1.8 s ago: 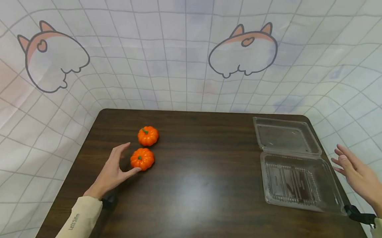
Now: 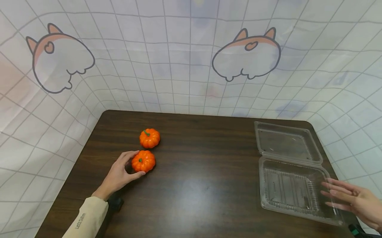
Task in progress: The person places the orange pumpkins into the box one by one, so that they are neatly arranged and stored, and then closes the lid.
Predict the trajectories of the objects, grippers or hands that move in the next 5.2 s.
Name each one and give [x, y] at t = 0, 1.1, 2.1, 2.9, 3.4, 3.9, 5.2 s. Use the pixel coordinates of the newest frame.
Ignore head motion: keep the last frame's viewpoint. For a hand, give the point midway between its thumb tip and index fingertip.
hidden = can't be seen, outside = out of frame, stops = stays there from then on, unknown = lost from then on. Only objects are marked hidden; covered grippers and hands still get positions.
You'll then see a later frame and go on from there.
small orange pumpkin: [144, 162] [143, 161] [151, 158] [158, 157] [173, 157] [187, 158] [216, 165]
clear plastic clamshell box: [293, 174] [272, 166] [247, 163] [233, 160] [226, 160] [222, 160] [213, 156]
left hand: [144, 160] [144, 159] [151, 157] [158, 157] [172, 157] [185, 157] [216, 164]
right hand: [325, 183] [300, 175] [275, 169] [261, 166] [254, 164] [249, 163] [240, 161]

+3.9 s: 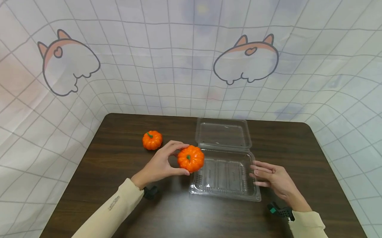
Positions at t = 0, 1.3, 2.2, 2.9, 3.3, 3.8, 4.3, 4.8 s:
small orange pumpkin: [191, 159] [219, 166] [224, 175] stops
clear plastic clamshell box: [224, 161] [215, 158] stops
left hand: [189, 158] [219, 165] [223, 172] [224, 171] [216, 161] [197, 146] [174, 134] [157, 130]
right hand: [251, 164] [241, 162] stops

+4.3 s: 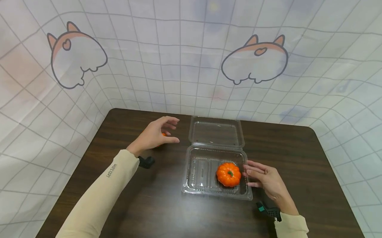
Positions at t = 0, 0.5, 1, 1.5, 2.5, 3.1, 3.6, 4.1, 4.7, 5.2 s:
small orange pumpkin: [164, 134] [164, 134] [164, 134] [164, 134] [156, 137] [155, 137] [156, 137] [161, 136] [168, 137] [179, 141]
left hand: [180, 131] [162, 127] [151, 129] [151, 134] [154, 136] [153, 137] [154, 136] [158, 136] [164, 137] [174, 140]

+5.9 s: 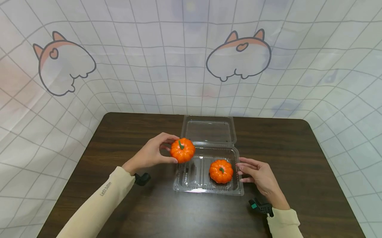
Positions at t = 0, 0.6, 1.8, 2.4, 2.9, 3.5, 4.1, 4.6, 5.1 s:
small orange pumpkin: [183, 150] [193, 159] [197, 167] [194, 168] stops
left hand: [179, 150] [189, 158] [195, 163] [192, 157] [187, 144] [175, 125] [178, 125] [182, 125] [185, 126]

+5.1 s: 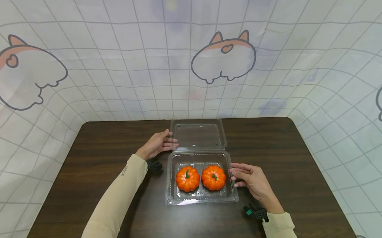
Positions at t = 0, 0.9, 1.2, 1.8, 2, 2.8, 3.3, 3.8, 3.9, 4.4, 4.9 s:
clear plastic clamshell box: [200, 161] [199, 159] [198, 158] [198, 157] [198, 156] [198, 159] [198, 161] [198, 166] [198, 167] stops
left hand: [172, 132] [172, 129] [171, 126] [170, 121] [170, 120] [171, 122] [173, 126] [175, 138] [178, 139] [182, 150] [185, 163]
right hand: [229, 166] [228, 166] [227, 165] [226, 164] [226, 163] [226, 163] [226, 163] [226, 162] [226, 162] [228, 159] [231, 156]

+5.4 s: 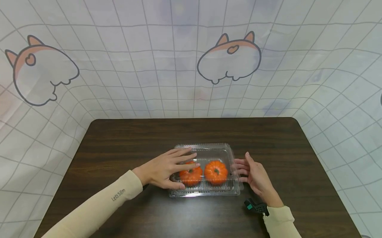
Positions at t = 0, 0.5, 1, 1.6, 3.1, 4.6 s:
right hand: [236, 156] [236, 156] [236, 177] [232, 191] [232, 190] [229, 191]

